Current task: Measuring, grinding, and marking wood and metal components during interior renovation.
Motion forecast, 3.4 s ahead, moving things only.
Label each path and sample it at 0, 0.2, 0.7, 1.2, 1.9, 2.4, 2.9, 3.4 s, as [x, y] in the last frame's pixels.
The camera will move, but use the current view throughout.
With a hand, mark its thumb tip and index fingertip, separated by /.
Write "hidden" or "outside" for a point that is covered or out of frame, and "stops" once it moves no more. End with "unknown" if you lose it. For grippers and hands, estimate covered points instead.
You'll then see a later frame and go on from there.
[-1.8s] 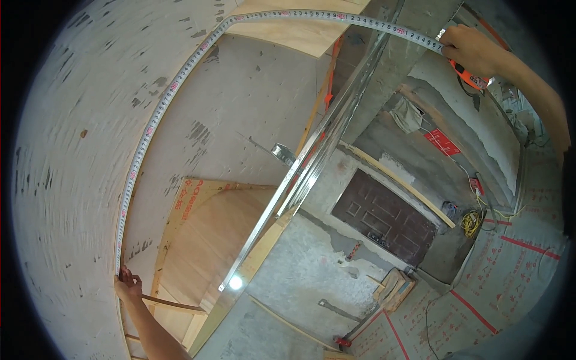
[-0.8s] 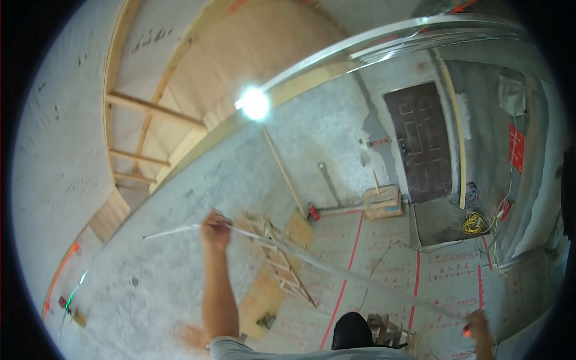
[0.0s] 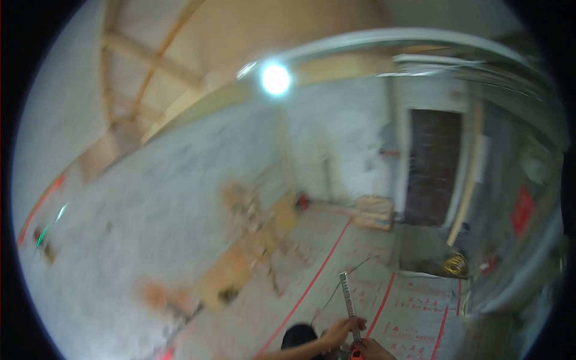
orange tape measure: [357, 354] [367, 356] outside outside outside outside [316, 353] [205, 295]
left hand: [356, 321]/[363, 321] [363, 279]/[370, 261] [438, 346]/[473, 311] outside/[366, 354] [354, 354]/[363, 352] [365, 354]/[376, 347] [309, 330]/[317, 328] [189, 269]/[200, 278]
right hand: [353, 344]/[352, 348] [366, 325]/[364, 324] [405, 354]/[404, 352] outside outside outside [314, 342]/[310, 331] [356, 351]/[359, 352]

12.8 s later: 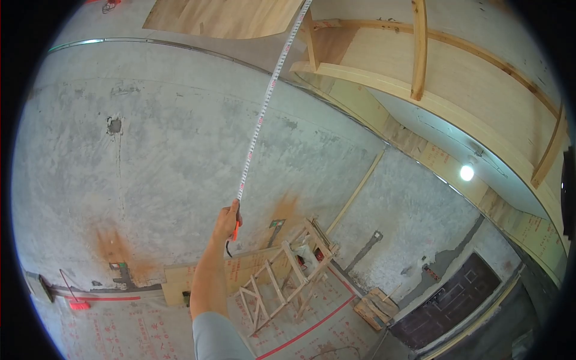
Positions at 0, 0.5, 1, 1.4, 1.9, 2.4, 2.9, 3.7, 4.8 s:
orange tape measure: [237, 228] [229, 228] [232, 323] outside outside hidden hidden outside outside
left hand: [234, 198]/[238, 220] [228, 199]/[231, 221] [230, 303]/[233, 307] outside outside outside unknown

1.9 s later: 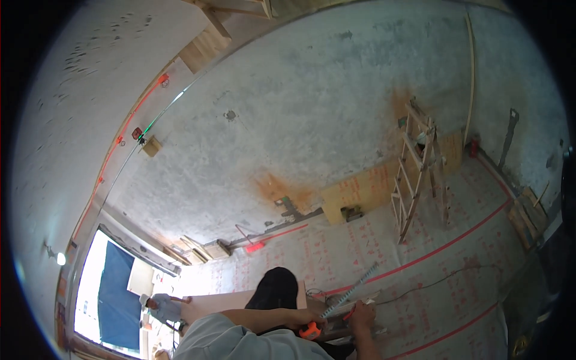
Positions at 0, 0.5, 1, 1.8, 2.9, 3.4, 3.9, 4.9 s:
orange tape measure: [311, 330] [289, 340] [294, 344] [302, 337] [301, 329] [306, 355] outside outside
red carpenter pencil: [349, 315] [356, 323] [363, 325] [382, 324] [385, 303] outside outside outside
left hand: [325, 320]/[324, 327] [292, 324]/[293, 334] [297, 331]/[295, 339] [304, 324]/[303, 331] [297, 316]/[301, 318] [297, 351]/[305, 349] outside outside
right hand: [355, 307]/[358, 307] [359, 313]/[360, 313] [364, 314]/[365, 312] [378, 311]/[379, 310] [375, 294]/[380, 297] unknown

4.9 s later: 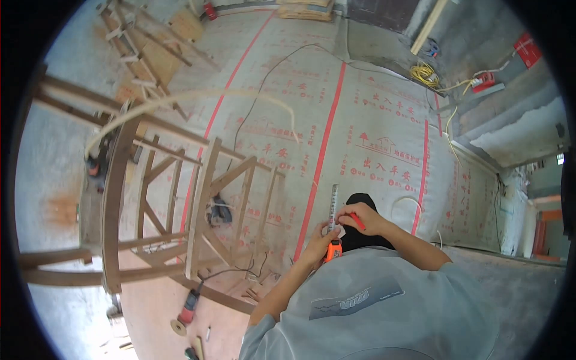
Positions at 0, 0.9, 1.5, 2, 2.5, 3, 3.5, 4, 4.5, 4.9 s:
orange tape measure: [334, 251] [365, 84] [280, 63] [238, 60] [186, 95] [146, 134] [119, 168] [119, 186] stops
red carpenter pencil: [356, 220] [369, 97] hidden hidden hidden hidden hidden [119, 180] hidden hidden
wooden stepladder: [157, 198] [157, 198] [157, 198] [157, 198] [157, 198] [157, 198] [157, 198] [186, 186] [167, 195] [163, 198]
left hand: [339, 229]/[335, 225] [363, 85]/[351, 87] [284, 61]/[283, 66] [234, 58]/[237, 59] [164, 89]/[166, 93] [139, 166]/[142, 168] [156, 202]/[158, 209] [175, 189]/[183, 195] [159, 188]/[163, 186] [156, 194]/[158, 191]
right hand: [342, 217]/[338, 216] [357, 95]/[348, 98] [336, 76]/[337, 78] [246, 69]/[247, 70] [182, 89]/[186, 89] [153, 123]/[156, 122] [132, 171]/[134, 169] [120, 183]/[122, 178] [111, 178]/[113, 174] [111, 184]/[114, 181]

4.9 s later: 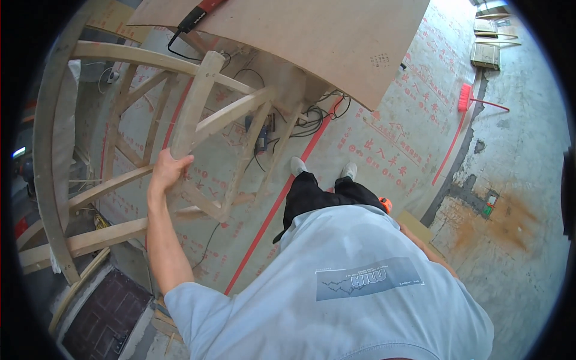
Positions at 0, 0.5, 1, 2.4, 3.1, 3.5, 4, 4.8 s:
wooden stepladder: [131, 148] [141, 163] [158, 192] [128, 196] stops
red and black angle grinder: [203, 9] [203, 9] [203, 9] [207, 4] outside [491, 107] [517, 83] [543, 88]
left hand: [191, 159]/[186, 161] [218, 189]/[212, 188] [235, 206]/[228, 199] [207, 18]/[195, 13] outside [470, 71]/[450, 68] [460, 160]/[448, 158] [471, 105]/[470, 115]
right hand: [390, 218]/[387, 221] [381, 216]/[378, 216] [409, 200]/[407, 196] [414, 149]/[416, 147] [437, 120]/[435, 117] [462, 93]/[440, 94] [518, 95]/[500, 80] [544, 92]/[537, 81]

